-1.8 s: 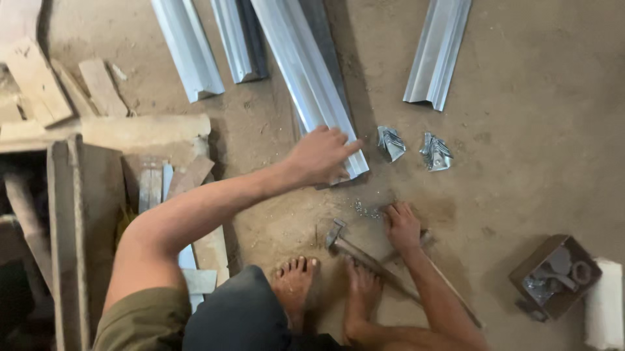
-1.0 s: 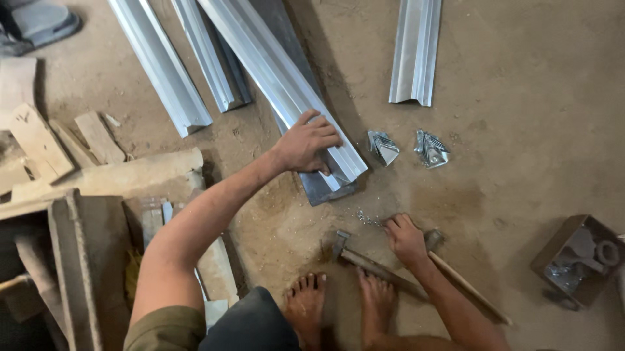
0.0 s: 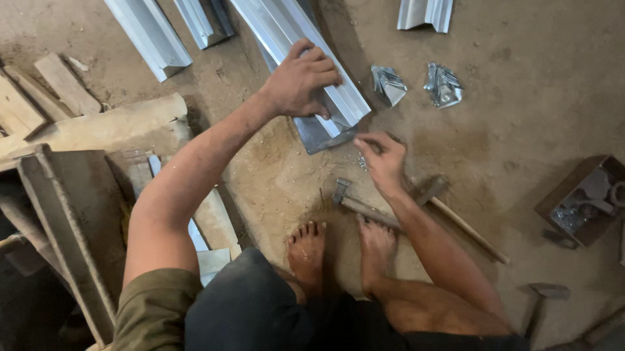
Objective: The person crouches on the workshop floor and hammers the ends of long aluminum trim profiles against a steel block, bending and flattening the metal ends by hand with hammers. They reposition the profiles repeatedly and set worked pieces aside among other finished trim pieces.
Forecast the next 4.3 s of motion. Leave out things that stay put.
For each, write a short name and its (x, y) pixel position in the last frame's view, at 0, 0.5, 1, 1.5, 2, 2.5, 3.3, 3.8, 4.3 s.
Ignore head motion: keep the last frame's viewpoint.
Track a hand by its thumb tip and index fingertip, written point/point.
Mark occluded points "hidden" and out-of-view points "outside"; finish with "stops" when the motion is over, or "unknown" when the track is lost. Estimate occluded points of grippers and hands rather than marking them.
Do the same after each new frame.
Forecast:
long aluminum trim profile: (298, 59) (301, 68) (340, 90) (304, 45) (302, 35) (328, 107) (329, 109) (325, 104) (321, 103)
hammer with light wooden handle: (462, 224) (462, 224) (462, 224) (462, 224) (462, 224) (432, 235) (388, 206) (373, 188) (381, 204)
left hand: (323, 119)/(337, 84) (330, 119)/(336, 89) (383, 106)/(349, 103) (324, 169)/(344, 110) (338, 149)/(344, 109) (344, 161)/(352, 117) (340, 159)/(344, 118) (337, 157)/(342, 119) (334, 157)/(341, 117)
right hand: (357, 144)/(360, 138) (341, 122)/(355, 92) (352, 139)/(349, 133) (339, 138)/(337, 138) (356, 137)/(357, 127) (435, 248)/(448, 236) (387, 211)/(398, 202) (382, 210)/(394, 211) (377, 207)/(394, 198)

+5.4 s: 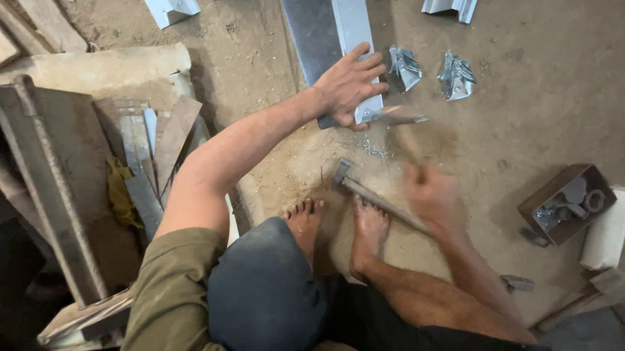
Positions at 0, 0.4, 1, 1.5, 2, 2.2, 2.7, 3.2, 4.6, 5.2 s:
long aluminum trim profile: (357, 54) (359, 54) outside outside (321, 24) (320, 30) (320, 20) outside hidden hidden
long aluminum trim profile: (450, 9) (450, 9) (450, 9) (450, 9) (450, 9) (450, 9) (450, 9) (450, 9) (450, 9) outside
hammer with dark wooden handle: (381, 203) (381, 203) (376, 199) (410, 189) (363, 137) (387, 146) (385, 157) (365, 197) (354, 193) (354, 193)
hammer with light wooden handle: (414, 156) (470, 192) (478, 188) stops
left hand: (363, 128)/(378, 85) (363, 126)/(382, 86) (355, 99)/(375, 84) (370, 55)/(373, 33) (393, 46)/(351, 41) (391, 52)/(351, 43) (395, 43)/(349, 41) (291, 37)/(264, 14) outside (318, 85)/(320, 75)
right hand: (411, 169)/(419, 167) (408, 168)/(412, 162) (348, 185)/(353, 172) (384, 159)/(399, 134) (362, 117)/(377, 92) (394, 118)/(394, 106) (368, 139)/(377, 107) (341, 167)/(343, 143) (420, 36)/outside (436, 3)/outside

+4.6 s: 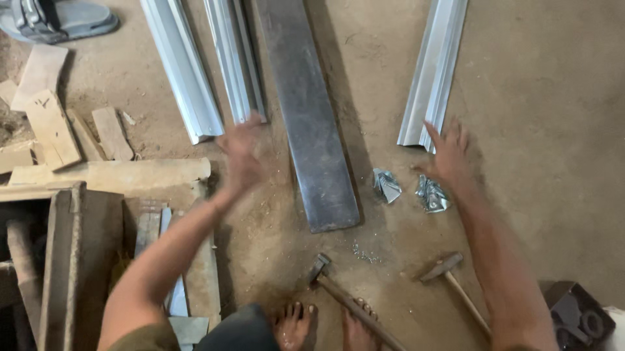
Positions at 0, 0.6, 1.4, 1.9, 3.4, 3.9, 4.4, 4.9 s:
long aluminum trim profile: (433, 74) (437, 77) (318, 154) (320, 170) (306, 138) (303, 141) (295, 138) (302, 150)
small metal corner bracket: hidden hidden hidden (397, 207) (371, 253) (372, 255) (364, 252) hidden
left hand: (268, 141)/(262, 121) (321, 209)/(323, 202) (321, 220)/(339, 188) (317, 226)/(343, 199) (339, 242)/(362, 213) (346, 241)/(361, 214) (347, 244)/(357, 218) (348, 272)/(344, 231)
right hand: (407, 170)/(422, 120) (414, 153)/(418, 123) (396, 251)/(404, 238) (387, 207)/(395, 204) (365, 252)/(379, 232) (365, 254)/(378, 236) (351, 267)/(383, 236) (326, 289)/(372, 236)

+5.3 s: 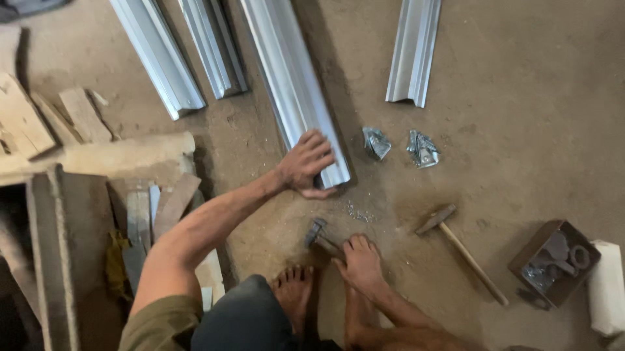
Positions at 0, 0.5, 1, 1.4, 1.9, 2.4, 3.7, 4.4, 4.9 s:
long aluminum trim profile: (295, 90) (306, 129) (311, 140) (308, 174) (315, 179) (308, 170) stops
hammer with dark wooden handle: (350, 255) (399, 217) (382, 187) (359, 265) (359, 278) stops
hammer with light wooden handle: (467, 255) (467, 255) (467, 255) (467, 255) (467, 255) (467, 255) (467, 255) (383, 240) (366, 227)
left hand: (332, 188)/(328, 161) (330, 185)/(327, 160) (333, 185)/(328, 159) (330, 229)/(326, 202) (329, 229)/(301, 182) (327, 208)/(315, 168) (325, 209)/(314, 167) (329, 209)/(317, 169) (331, 208)/(318, 169)
right hand: (333, 258)/(344, 239) (393, 225)/(399, 220) (378, 191)/(379, 186) (361, 276)/(367, 260) (328, 215)/(328, 214) (372, 228)/(371, 217) (410, 224)/(425, 208) (384, 251)/(390, 247) (379, 248)/(387, 247)

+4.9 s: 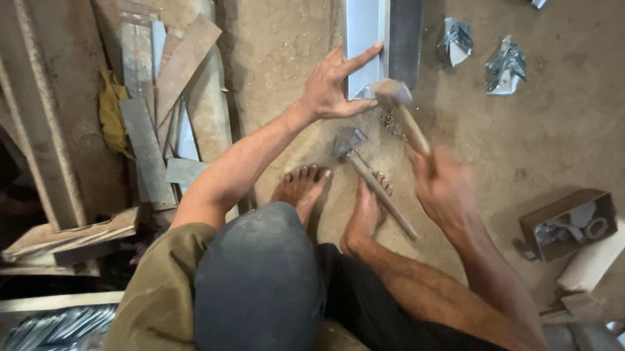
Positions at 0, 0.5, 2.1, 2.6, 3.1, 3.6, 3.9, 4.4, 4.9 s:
long aluminum trim profile: (367, 47) (368, 50) (394, 37) (398, 44) (429, 54) (396, 55) (398, 55) (399, 58) (400, 62)
hammer with light wooden handle: (416, 138) (443, 169) (518, 153) (518, 153) (518, 153) (518, 153) (518, 153) (451, 207) (457, 182)
left hand: (374, 105)/(380, 47) (372, 105)/(380, 46) (371, 57)/(408, 12) (382, 64)/(410, 21) (480, 59)/(467, 43) (361, 112)/(411, 51) (381, 104)/(407, 45) unknown
right hand: (415, 164)/(424, 166) (422, 170)/(435, 166) (410, 121)/(414, 116) (393, 91)/(432, 57) (428, 66)/(428, 52) (392, 84)/(388, 78) (392, 79)/(391, 72) (428, 204)/(447, 199) (434, 206)/(439, 201)

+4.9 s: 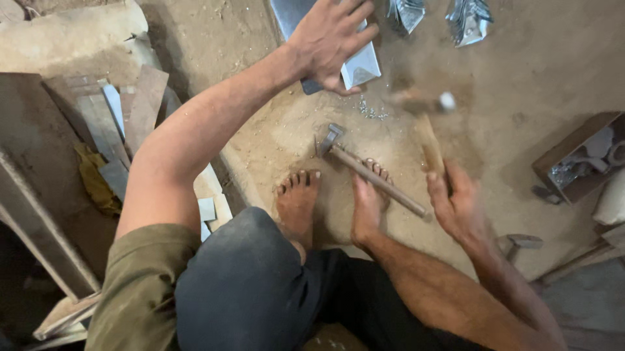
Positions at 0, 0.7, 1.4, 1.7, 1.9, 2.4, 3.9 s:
long aluminum trim profile: (353, 41) (353, 33) (352, 33) (353, 31) (352, 27) (351, 26) outside
hammer with dark wooden handle: (373, 177) (373, 177) (373, 177) (373, 177) (373, 177) (373, 177) (381, 106)
hammer with light wooden handle: (433, 154) (437, 148) (429, 150) (432, 138) (520, 155) (560, 182) (470, 146)
left hand: (354, 90)/(363, 31) (356, 87)/(362, 31) (353, 83)/(361, 29) (353, 85)/(364, 30) (352, 85)/(363, 28) (354, 85)/(367, 26) outside
right hand: (431, 177)/(437, 170) (422, 148)/(432, 138) (413, 148)/(423, 144) (415, 149)/(429, 144) (449, 176)/(454, 158) (558, 184)/(564, 168) (373, 108)/(375, 99)

